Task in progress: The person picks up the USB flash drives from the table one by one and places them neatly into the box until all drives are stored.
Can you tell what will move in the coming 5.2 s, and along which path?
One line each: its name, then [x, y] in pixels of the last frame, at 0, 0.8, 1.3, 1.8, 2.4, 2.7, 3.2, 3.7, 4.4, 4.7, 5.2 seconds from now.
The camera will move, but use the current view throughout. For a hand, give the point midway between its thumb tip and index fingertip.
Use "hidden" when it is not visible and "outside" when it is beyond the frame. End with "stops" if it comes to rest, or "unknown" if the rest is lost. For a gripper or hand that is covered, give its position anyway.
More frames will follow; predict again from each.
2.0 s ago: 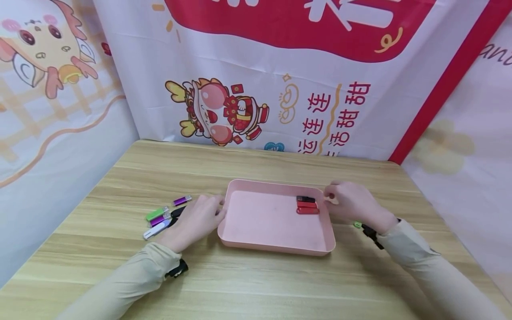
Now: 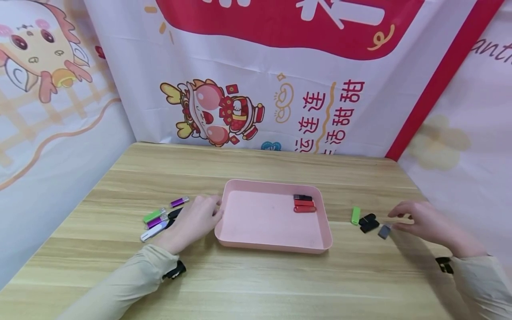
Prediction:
right hand: [386, 222] [384, 225] [382, 227] [383, 229] [385, 234] [385, 234] [385, 236] [385, 238] [384, 239] [384, 238] [381, 232]

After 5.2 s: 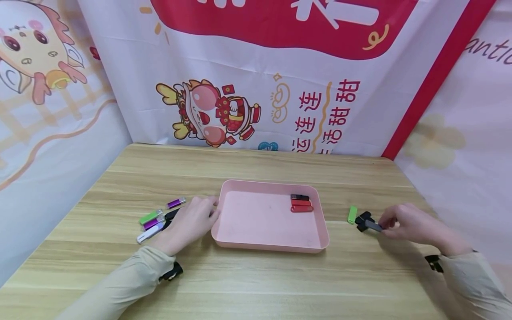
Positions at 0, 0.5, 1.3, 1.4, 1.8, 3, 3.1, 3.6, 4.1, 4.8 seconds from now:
gray USB flash drive: [374, 226] [369, 217] [354, 203] [351, 202] [340, 201] [304, 211] [302, 213] stops
right hand: [377, 230] [372, 221] [357, 209] [353, 207] [343, 205] [309, 213] [307, 214] [307, 214] [304, 214] [310, 206]

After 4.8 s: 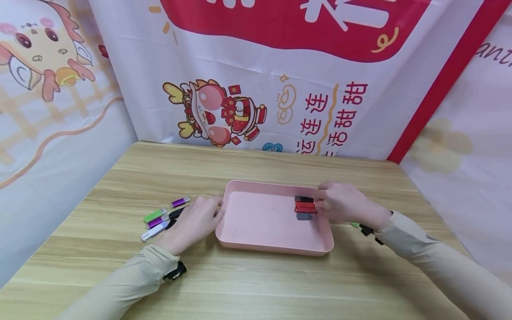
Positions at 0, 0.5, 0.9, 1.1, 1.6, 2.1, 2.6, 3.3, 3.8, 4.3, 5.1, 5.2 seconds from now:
right hand: [315, 208] [340, 203] [355, 211] [367, 218] [371, 227] [369, 229] stops

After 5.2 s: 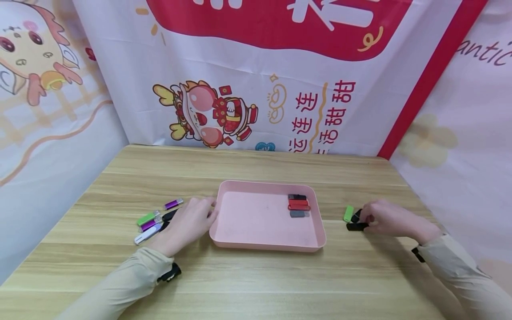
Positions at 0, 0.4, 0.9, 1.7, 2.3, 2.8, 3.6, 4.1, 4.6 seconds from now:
black rectangular USB flash drive: [357, 227] [355, 227] [353, 224] [350, 219] [347, 215] [337, 206] [302, 213] [301, 218] [301, 218]
right hand: [359, 227] [358, 228] [356, 228] [354, 223] [349, 219] [338, 210] [305, 216] [306, 220] [304, 220]

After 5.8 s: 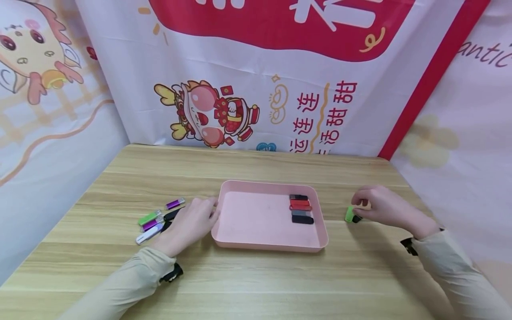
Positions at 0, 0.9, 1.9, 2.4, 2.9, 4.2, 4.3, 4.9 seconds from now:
right hand: [349, 209] [365, 210] [359, 215] [358, 215] [358, 217] [360, 217] stops

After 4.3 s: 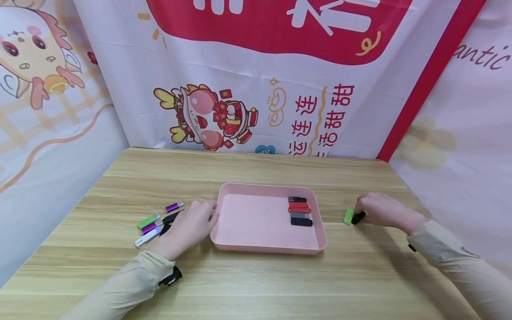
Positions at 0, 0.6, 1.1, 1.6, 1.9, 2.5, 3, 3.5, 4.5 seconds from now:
black rounded USB flash drive: [358, 217] [360, 217] [361, 218] [364, 220] [361, 219] [353, 213] [345, 209] [335, 204] [313, 220]
right hand: [358, 219] [361, 217] [362, 217] [364, 220] [361, 222] [351, 219] [345, 214] [334, 207] [308, 225]

